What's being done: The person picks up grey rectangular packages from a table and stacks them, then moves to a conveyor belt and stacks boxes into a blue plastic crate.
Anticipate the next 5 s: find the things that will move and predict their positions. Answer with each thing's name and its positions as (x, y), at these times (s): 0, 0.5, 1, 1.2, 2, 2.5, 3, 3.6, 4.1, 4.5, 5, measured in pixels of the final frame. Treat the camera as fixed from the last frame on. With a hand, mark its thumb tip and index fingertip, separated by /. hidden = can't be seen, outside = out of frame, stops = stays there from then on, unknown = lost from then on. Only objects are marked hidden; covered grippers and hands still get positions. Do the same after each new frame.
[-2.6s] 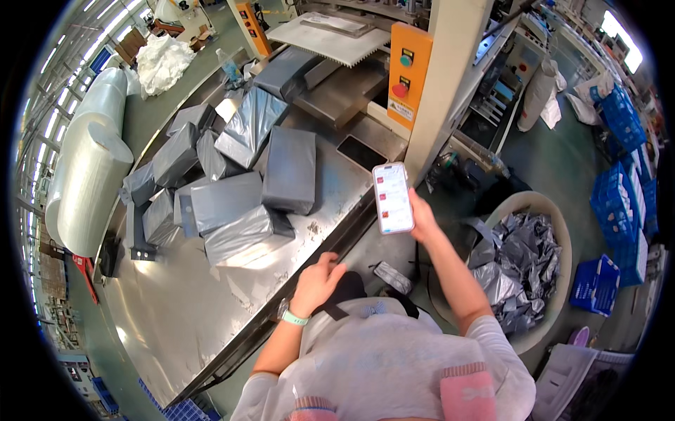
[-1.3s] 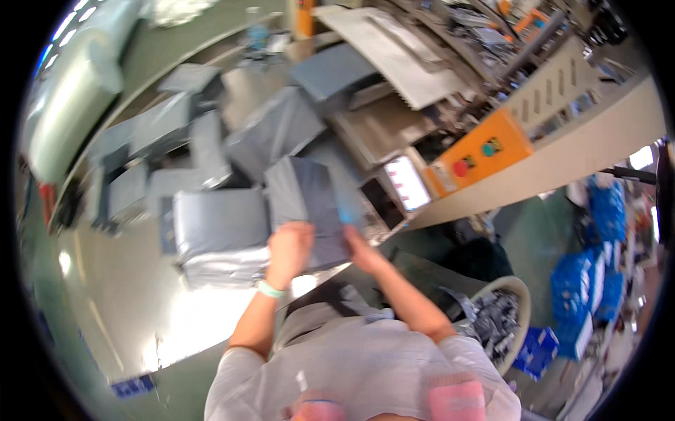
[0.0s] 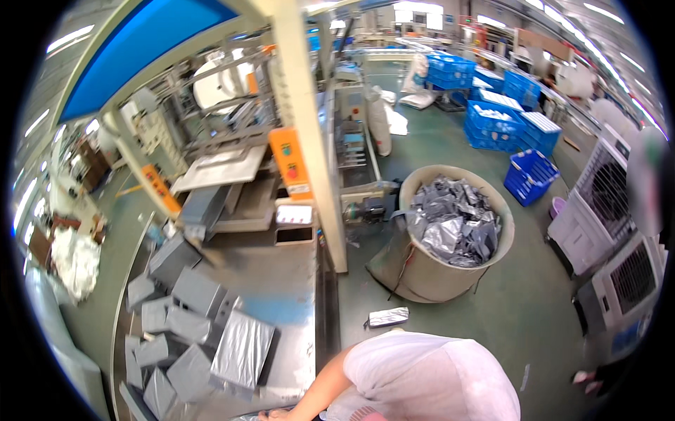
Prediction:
grey wrapped package: (244, 349) (244, 349) (252, 357) (274, 363) (271, 352) (251, 392) outside hidden hidden hidden hidden
grey wrapped package: (193, 325) (193, 325) (183, 326) (184, 325) (248, 301) (253, 296) (254, 414) outside hidden hidden hidden
grey wrapped package: (192, 374) (192, 374) (192, 374) (192, 374) (192, 374) (192, 374) (192, 374) (192, 374) (197, 384) (235, 399) outside
grey wrapped package: (202, 208) (202, 208) (202, 208) (202, 208) (202, 208) (202, 208) (202, 208) (202, 208) (202, 208) (202, 208) (179, 315)
left hand: outside outside (248, 363)/(232, 353) (288, 378)/(262, 374) (270, 367)/(261, 371) (272, 413)/(269, 414) outside outside (302, 411)/(289, 410) (274, 415)/outside outside
right hand: outside outside (207, 340)/(193, 316) (203, 351)/(184, 324) (289, 280)/(252, 272) (275, 301)/(240, 297) (266, 397)/(241, 402) (225, 376)/(244, 377) (216, 380)/(232, 384) (216, 375)/(222, 377) (178, 316)/(187, 327)

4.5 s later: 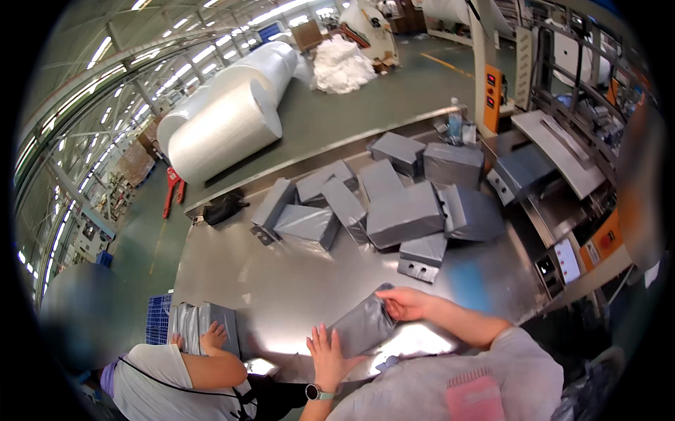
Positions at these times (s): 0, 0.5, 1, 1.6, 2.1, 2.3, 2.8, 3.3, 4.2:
grey wrapped package: (364, 324) (313, 333) (303, 329) (302, 320) (298, 322) (297, 324) (298, 330) stops
grey wrapped package: (405, 214) (412, 209) (340, 320) (335, 317) (330, 320) stops
grey wrapped package: (422, 256) (422, 256) (422, 256) (376, 257) (359, 296) (355, 303) stops
grey wrapped package: (469, 213) (469, 213) (469, 213) (469, 213) (469, 213) (469, 213) (422, 270) (391, 299) (390, 297)
grey wrapped package: (524, 172) (524, 172) (524, 172) (524, 172) (524, 172) (524, 172) (524, 172) (524, 172) (432, 231)
left hand: (360, 355)/(334, 328) (327, 354)/(301, 341) (322, 341)/(300, 334) (345, 362)/(332, 342) (338, 367)/(327, 345) (344, 370)/(326, 343) (363, 358)/(354, 331) (393, 360)/(382, 327) (394, 343)/(389, 313)
right hand: (378, 289)/(381, 298) (412, 211)/(406, 225) (319, 321)/(326, 328) (394, 269)/(398, 275) (366, 339)/(368, 336) (361, 343)/(361, 340) (413, 283)/(417, 284) (441, 233)/(441, 245) (425, 230)/(432, 231)

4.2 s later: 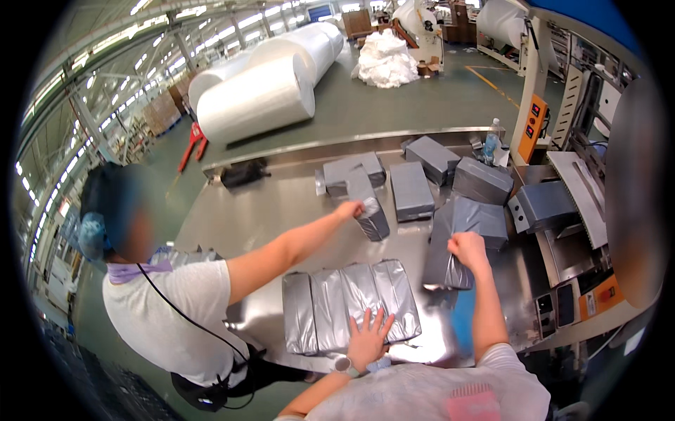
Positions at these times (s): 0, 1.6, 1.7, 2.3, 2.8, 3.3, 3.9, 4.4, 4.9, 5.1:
grey wrapped package: (298, 313) (301, 311) (301, 312) (289, 325) (288, 319) (263, 320) (261, 329) stops
grey wrapped package: (330, 309) (333, 308) (332, 309) (321, 324) (319, 321) (290, 328) stops
grey wrapped package: (363, 302) (364, 304) (363, 304) (351, 323) (351, 322) (319, 331) stops
grey wrapped package: (397, 299) (395, 297) (397, 297) (383, 319) (384, 321) (351, 331) stops
grey wrapped package: (451, 244) (418, 300) (420, 301) (411, 322) (417, 321) (387, 329) stops
grey wrapped package: (543, 205) (543, 205) (543, 205) (543, 205) (543, 205) (543, 205) (485, 225) (461, 294) (411, 329) (409, 329)
left hand: (388, 345)/(392, 314) (314, 312)/(293, 309) (314, 313)/(293, 309) (302, 329)/(286, 315) (297, 326)/(284, 314) (269, 339)/(252, 324) (388, 366)/(394, 338) (385, 369)/(387, 340) (375, 371)/(383, 343) (375, 371)/(384, 344)
right hand: (448, 241)/(453, 245) (443, 294)/(440, 287) (441, 295)/(439, 288) (433, 301)/(429, 297) (441, 314)/(431, 312) (405, 324)/(406, 317) (494, 214)/(485, 218) (486, 296)/(499, 266) (413, 346)/(433, 310) (411, 345)/(433, 310)

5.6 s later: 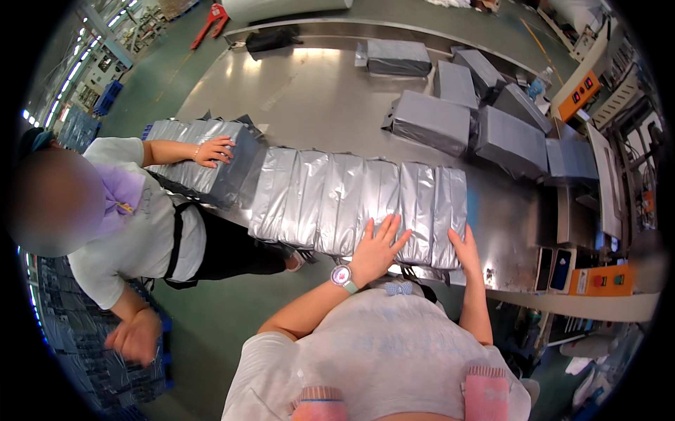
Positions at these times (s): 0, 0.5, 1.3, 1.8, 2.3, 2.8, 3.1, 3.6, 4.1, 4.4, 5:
grey wrapped package: (271, 194) (271, 194) (271, 194) (271, 194) (271, 194) (272, 188) (269, 180) (254, 175) stops
grey wrapped package: (306, 199) (306, 199) (306, 199) (306, 199) (306, 199) (303, 197) (297, 192) (286, 183) stops
grey wrapped package: (341, 204) (341, 204) (341, 204) (341, 204) (341, 204) (337, 203) (330, 199) (319, 192) stops
grey wrapped package: (378, 207) (378, 207) (378, 207) (378, 207) (378, 207) (373, 208) (366, 207) (354, 200) stops
grey wrapped package: (417, 213) (417, 213) (417, 213) (417, 213) (417, 213) (410, 212) (403, 214) (393, 209) stops
grey wrapped package: (450, 216) (451, 215) (451, 215) (451, 215) (451, 215) (445, 216) (438, 222) (431, 217) stops
left hand: (393, 260)/(409, 230) (391, 262)/(399, 222) (397, 263)/(405, 221) (397, 262)/(403, 222) (385, 254)/(382, 216) (290, 201)/(262, 185) (284, 194)/(260, 175) (292, 197)/(274, 179) (403, 272)/(411, 246) (364, 288)/(372, 279) (314, 309)/(321, 311)
right hand: (450, 231)/(464, 219) (453, 227)/(458, 222) (454, 230)/(463, 220) (457, 225)/(461, 217) (462, 225)/(466, 221) (452, 225)/(452, 218) (435, 233)/(444, 221) (439, 229)/(429, 223) (458, 225)/(464, 218) (450, 226)/(459, 217) (464, 227)/(470, 219)

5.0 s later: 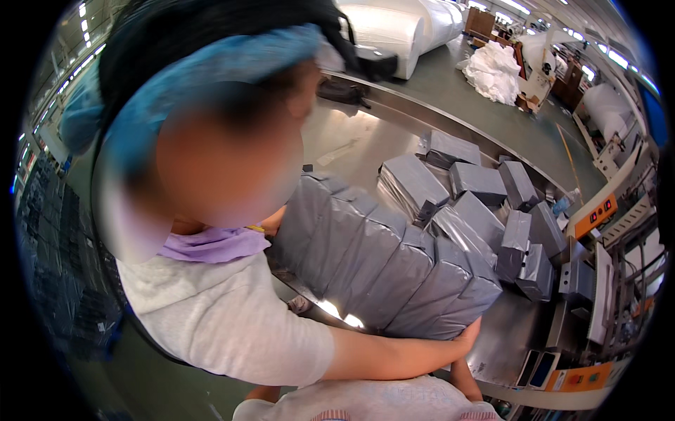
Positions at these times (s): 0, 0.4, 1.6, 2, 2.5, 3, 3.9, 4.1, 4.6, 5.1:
grey wrapped package: (514, 245) (514, 245) (514, 245) (514, 245) (514, 245) (514, 245) (375, 280) (365, 287) (385, 276) hidden
grey wrapped package: hidden hidden hidden hidden hidden hidden (506, 213) (506, 213) (489, 202) (512, 214)
left hand: (312, 367)/(317, 369) (308, 370)/(310, 375) (309, 399)/(313, 397) (308, 397)/(310, 394) (303, 385)/(301, 382) (306, 380)/(301, 374) (364, 297)/(357, 280) (367, 287)/(360, 268) (400, 299)/(394, 285) (415, 297)/(419, 277)
right hand: (470, 318)/(475, 311) (460, 318)/(469, 310) (462, 317)/(470, 308) (460, 318)/(467, 310) (456, 318)/(463, 310) (483, 285)/(501, 274) (414, 242)/(414, 246) (400, 255)/(405, 246) (499, 224)/(510, 224) (501, 220)/(516, 215)

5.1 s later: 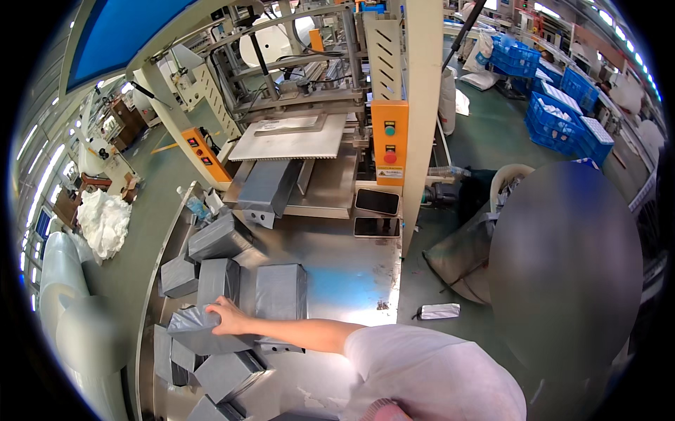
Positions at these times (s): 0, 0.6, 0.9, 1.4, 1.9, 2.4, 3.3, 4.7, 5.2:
grey wrapped package: (209, 328) (288, 390) (289, 391) outside outside hidden hidden hidden hidden
left hand: (325, 418)/(305, 414) (328, 419)/(306, 412) outside/(311, 415) outside outside (540, 345)/(539, 332) (589, 221)/(584, 221) (583, 156)/(582, 159) (604, 142)/(600, 144)
right hand: (219, 338)/(209, 313) (317, 405)/(299, 385) (319, 403)/(303, 383) outside/(327, 409) (408, 406)/(397, 396) (533, 341)/(529, 338) (601, 249)/(598, 252) (604, 165)/(603, 167) (618, 155)/(617, 158)

